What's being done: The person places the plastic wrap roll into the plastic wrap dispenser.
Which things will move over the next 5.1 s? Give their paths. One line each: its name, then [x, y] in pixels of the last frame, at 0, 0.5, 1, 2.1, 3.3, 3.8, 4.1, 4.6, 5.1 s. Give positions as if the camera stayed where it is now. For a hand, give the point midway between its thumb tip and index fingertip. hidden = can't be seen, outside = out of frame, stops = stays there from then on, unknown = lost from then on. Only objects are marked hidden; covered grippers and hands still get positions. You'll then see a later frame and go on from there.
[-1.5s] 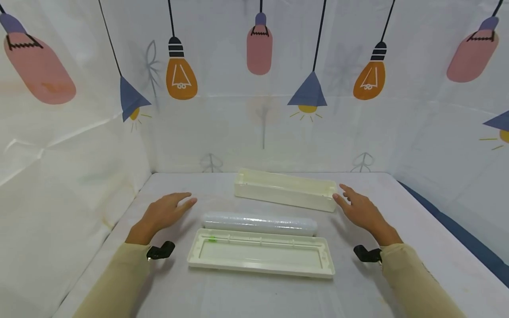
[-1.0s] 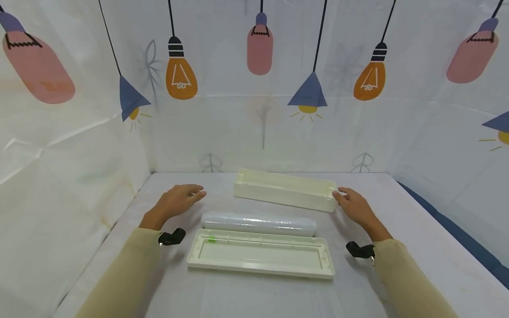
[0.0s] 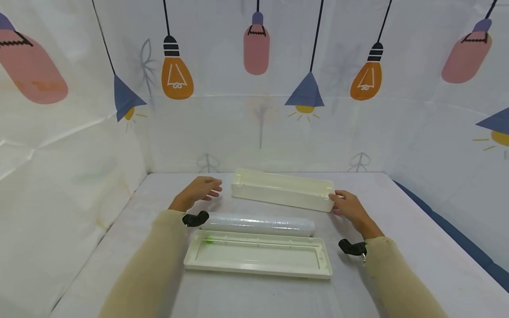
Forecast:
cream dispenser box: [282, 191] [282, 191] [283, 191] [280, 189] [267, 190] [260, 194] [258, 196] [256, 199] [255, 201]
left hand: [220, 183] [229, 182] [233, 182] [229, 180] [213, 184] [205, 189] [201, 193] [198, 197] [198, 198]
right hand: [335, 195] [334, 195] [333, 195] [331, 194] [317, 195] [313, 196] [310, 197] stops

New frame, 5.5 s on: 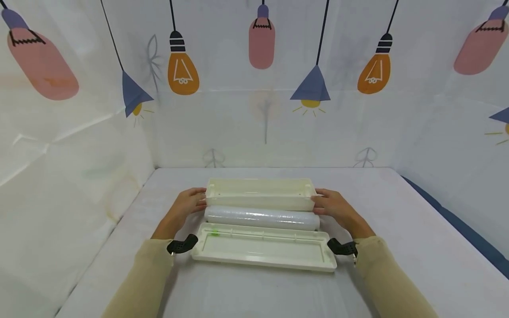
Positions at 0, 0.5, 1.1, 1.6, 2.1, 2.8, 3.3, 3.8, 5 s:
plastic wrap roll: [262, 218] [262, 218] [262, 218] [261, 218] [262, 218] [263, 218] [263, 212] [264, 209] [263, 196]
left hand: [203, 193] [201, 205] [206, 210] [206, 211] [207, 212] [209, 213] [208, 207] [208, 205] [207, 192]
right hand: [313, 195] [323, 201] [320, 215] [318, 220] [318, 221] [318, 221] [319, 215] [321, 212] [322, 195]

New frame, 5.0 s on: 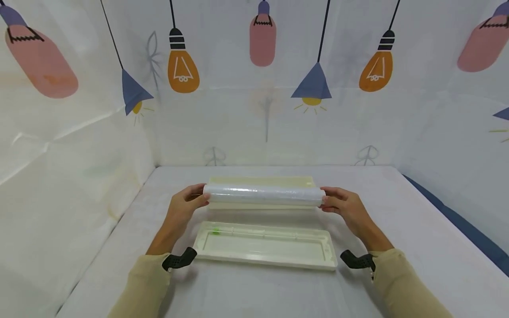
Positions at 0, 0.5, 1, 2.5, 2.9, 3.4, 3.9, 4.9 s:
plastic wrap roll: [264, 195] [263, 188] [264, 182] [261, 177] [261, 178] [261, 179] [261, 180] [261, 185]
left hand: [207, 191] [207, 184] [208, 178] [209, 176] [208, 176] [207, 178] [208, 179] [209, 183]
right hand: [323, 194] [322, 187] [321, 179] [315, 177] stops

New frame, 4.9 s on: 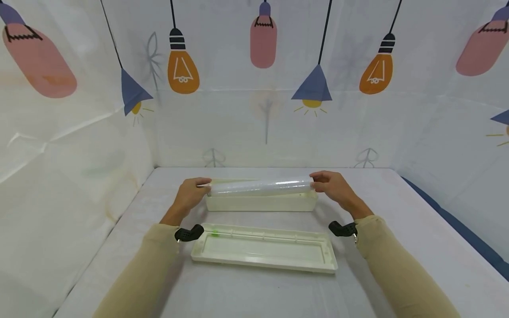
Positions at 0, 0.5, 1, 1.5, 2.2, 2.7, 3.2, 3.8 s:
left hand: [209, 185] [207, 189] [207, 189] [207, 189] [207, 189] [208, 188] [203, 198] [208, 216]
right hand: [313, 181] [312, 184] [312, 185] [312, 184] [312, 184] [316, 183] [325, 192] [325, 218]

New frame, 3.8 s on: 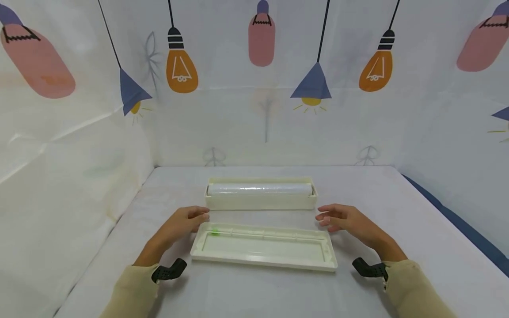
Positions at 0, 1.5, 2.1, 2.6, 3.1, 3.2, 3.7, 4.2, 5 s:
cream dispenser lid with green label: [263, 246] [264, 236] [263, 228] [264, 227] [264, 217] [265, 215] [264, 209] [265, 204] [268, 201]
left hand: [207, 216] [208, 215] [205, 209] [204, 206] [200, 203] [202, 202] stops
right hand: [325, 217] [323, 220] [324, 212] [324, 214] [326, 207] [328, 205] [329, 200] [330, 199] [334, 199]

